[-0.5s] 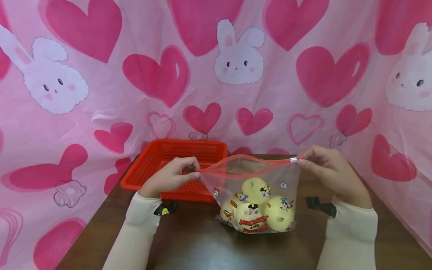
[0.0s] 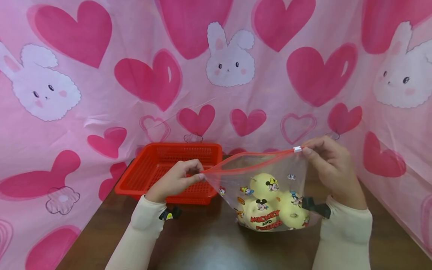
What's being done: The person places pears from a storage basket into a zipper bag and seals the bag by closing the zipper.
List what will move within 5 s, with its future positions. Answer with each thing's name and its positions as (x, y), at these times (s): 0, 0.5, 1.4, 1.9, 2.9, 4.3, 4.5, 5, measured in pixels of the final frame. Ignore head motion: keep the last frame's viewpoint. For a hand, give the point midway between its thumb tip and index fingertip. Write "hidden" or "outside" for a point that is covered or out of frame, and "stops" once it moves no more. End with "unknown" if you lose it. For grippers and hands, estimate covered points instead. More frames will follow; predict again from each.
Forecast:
clear Mickey zipper bag of pears: (263, 192) (263, 193) (245, 195) (243, 194) (249, 194) stops
left hand: (202, 180) (204, 181) (195, 178) (192, 177) (195, 182) (246, 160) (249, 160) (254, 158)
right hand: (305, 151) (304, 153) (292, 169) (291, 166) (292, 161) (281, 158) stops

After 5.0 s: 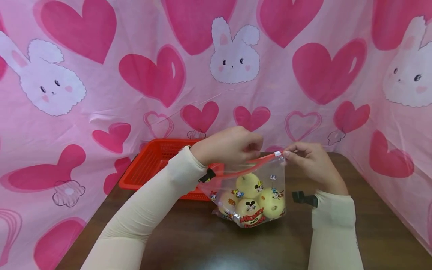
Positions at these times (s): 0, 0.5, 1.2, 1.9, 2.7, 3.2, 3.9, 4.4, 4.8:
left hand: (257, 156) (262, 157) (271, 159) (273, 161) (278, 159) (277, 158) (276, 158) (273, 158) (271, 159)

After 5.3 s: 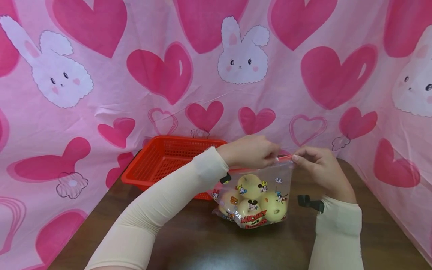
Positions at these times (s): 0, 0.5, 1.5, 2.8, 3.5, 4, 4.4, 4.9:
left hand: (274, 162) (271, 162) (267, 164) (260, 164) (256, 167) (253, 168) (252, 169) (249, 171)

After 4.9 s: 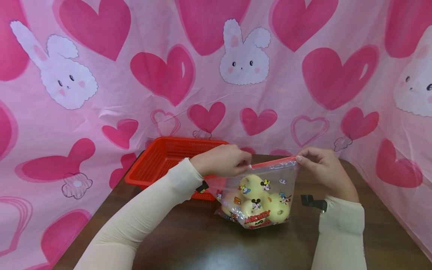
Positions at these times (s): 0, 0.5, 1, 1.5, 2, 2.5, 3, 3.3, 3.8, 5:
left hand: (249, 173) (246, 173) (243, 174) (241, 175) (238, 174) (236, 175) (234, 177) (233, 177) (231, 177) (224, 178)

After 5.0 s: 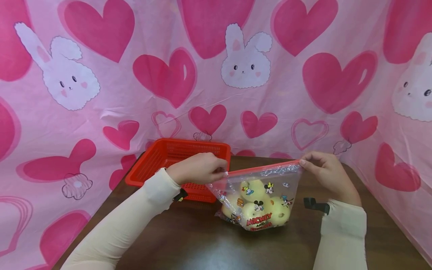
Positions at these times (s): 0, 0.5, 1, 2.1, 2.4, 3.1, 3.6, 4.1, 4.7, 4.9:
left hand: (225, 180) (221, 180) (218, 181) (211, 181) (209, 182) (208, 184) (212, 192) (212, 196) (210, 182) (212, 176)
right hand: (301, 164) (301, 164) (301, 164) (302, 164) (302, 165) (302, 165) (303, 165) (303, 167) (308, 172) (311, 172)

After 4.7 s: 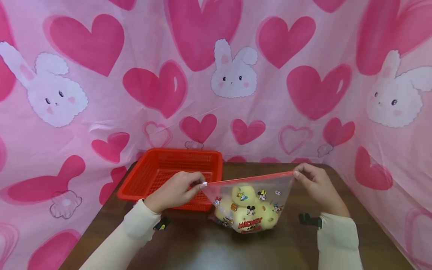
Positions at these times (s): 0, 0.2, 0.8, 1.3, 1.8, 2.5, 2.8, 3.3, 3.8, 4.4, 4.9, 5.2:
clear Mickey zipper bag of pears: (249, 203) (249, 202) (259, 211) (267, 234) (267, 214) (262, 205) (263, 202) (262, 202) (261, 204) stops
left hand: (205, 191) (206, 185) (214, 183) (220, 199) (226, 173) (230, 166) (231, 165) (241, 176) (233, 208) (224, 228) (223, 230) (224, 235)
right hand: (295, 177) (298, 176) (315, 184) (327, 204) (317, 183) (296, 176) (293, 182) (298, 185) (305, 193) (306, 235) (302, 243) (308, 242)

